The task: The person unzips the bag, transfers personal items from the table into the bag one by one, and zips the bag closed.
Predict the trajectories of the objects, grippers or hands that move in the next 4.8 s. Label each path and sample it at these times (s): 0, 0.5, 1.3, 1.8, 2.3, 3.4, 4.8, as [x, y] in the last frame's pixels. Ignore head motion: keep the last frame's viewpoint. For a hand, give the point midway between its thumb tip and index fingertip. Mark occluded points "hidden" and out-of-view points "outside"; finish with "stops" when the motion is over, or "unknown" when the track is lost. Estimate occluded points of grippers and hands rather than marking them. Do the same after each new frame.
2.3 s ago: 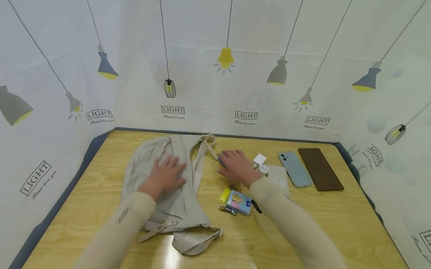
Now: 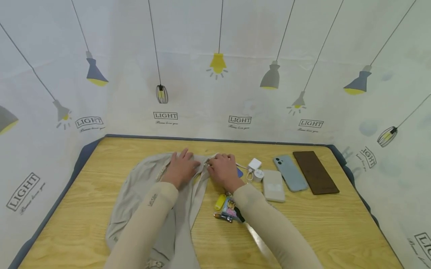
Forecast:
light gray fabric shoulder bag: [162, 213] [162, 215] [163, 219] [167, 216] [168, 212] [170, 214] [177, 209]
left hand: [200, 165] [201, 164] [200, 166] [194, 152] [192, 146] [200, 147] [198, 136]
right hand: [210, 163] [209, 165] [205, 167] [203, 163] [201, 159] [205, 157] [202, 170]

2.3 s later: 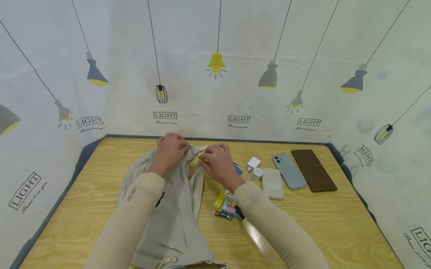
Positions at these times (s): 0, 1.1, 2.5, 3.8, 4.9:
light gray fabric shoulder bag: [168, 211] [170, 212] [177, 207] [185, 209] [190, 208]
left hand: [191, 146] [200, 146] [197, 135] [184, 131] [181, 131]
right hand: [201, 158] [205, 156] [201, 168] [207, 180] [220, 188]

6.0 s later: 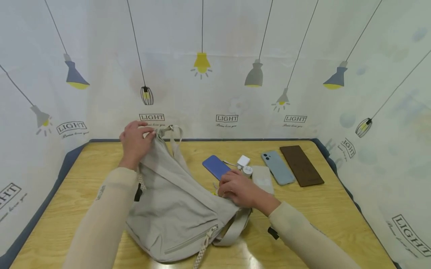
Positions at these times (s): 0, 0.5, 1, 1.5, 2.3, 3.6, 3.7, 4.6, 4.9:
light gray fabric shoulder bag: [175, 206] [175, 201] [174, 198] [176, 197] [178, 197] [172, 197] [171, 197] stops
left hand: [158, 131] [155, 130] [160, 129] [164, 128] [166, 126] [182, 168] [182, 167] [181, 171] [179, 172]
right hand: [221, 193] [229, 194] [225, 188] [200, 175] [194, 174] [189, 175] [187, 176] [187, 179] [187, 180]

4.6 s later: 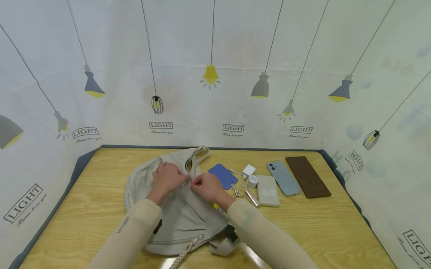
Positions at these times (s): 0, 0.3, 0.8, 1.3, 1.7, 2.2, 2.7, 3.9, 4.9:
light gray fabric shoulder bag: [175, 205] [175, 205] [175, 205] [174, 205] [177, 205] [180, 198] [186, 166] [187, 177] [188, 181]
left hand: [187, 177] [186, 178] [186, 179] [183, 178] [186, 176] [179, 166] [138, 146] [153, 154] [160, 161]
right hand: [194, 185] [193, 186] [194, 187] [194, 187] [199, 185] [201, 180] [218, 159] [213, 161] [215, 168]

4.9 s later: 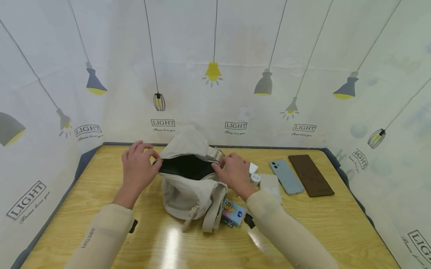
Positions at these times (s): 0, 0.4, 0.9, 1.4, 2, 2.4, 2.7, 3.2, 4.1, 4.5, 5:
light gray fabric shoulder bag: [190, 179] [184, 177] [176, 169] [181, 184] [180, 186] [178, 189] [177, 189] [172, 190] stops
left hand: [162, 159] [145, 147] [123, 147] [145, 160] [152, 159] [156, 158] [158, 158] [154, 158] [156, 159] stops
right hand: [217, 166] [221, 163] [221, 166] [216, 170] [216, 175] [220, 173] [235, 165] [277, 162] [311, 175] stops

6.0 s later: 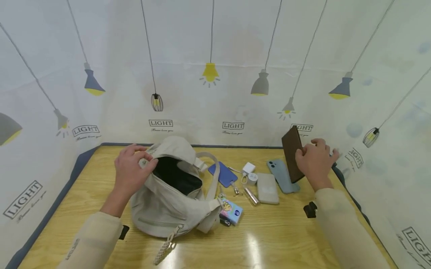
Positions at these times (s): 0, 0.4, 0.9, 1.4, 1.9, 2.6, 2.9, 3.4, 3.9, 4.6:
light gray fabric shoulder bag: [170, 190] [171, 190] [170, 190] [171, 194] [172, 195] [167, 197] [167, 198] [164, 201] [175, 201] [176, 201]
long brown wallet: [294, 154] [261, 153] [224, 167] [200, 175] [189, 182] [196, 189] [190, 186] [188, 180] [192, 181] [191, 182]
left hand: [157, 160] [158, 159] [160, 158] [164, 157] [165, 156] [163, 158] [167, 159] [176, 176] [179, 170] [180, 171]
right hand: [298, 153] [270, 150] [233, 159] [210, 165] [198, 173] [205, 180] [199, 175] [197, 166] [197, 173] [194, 177]

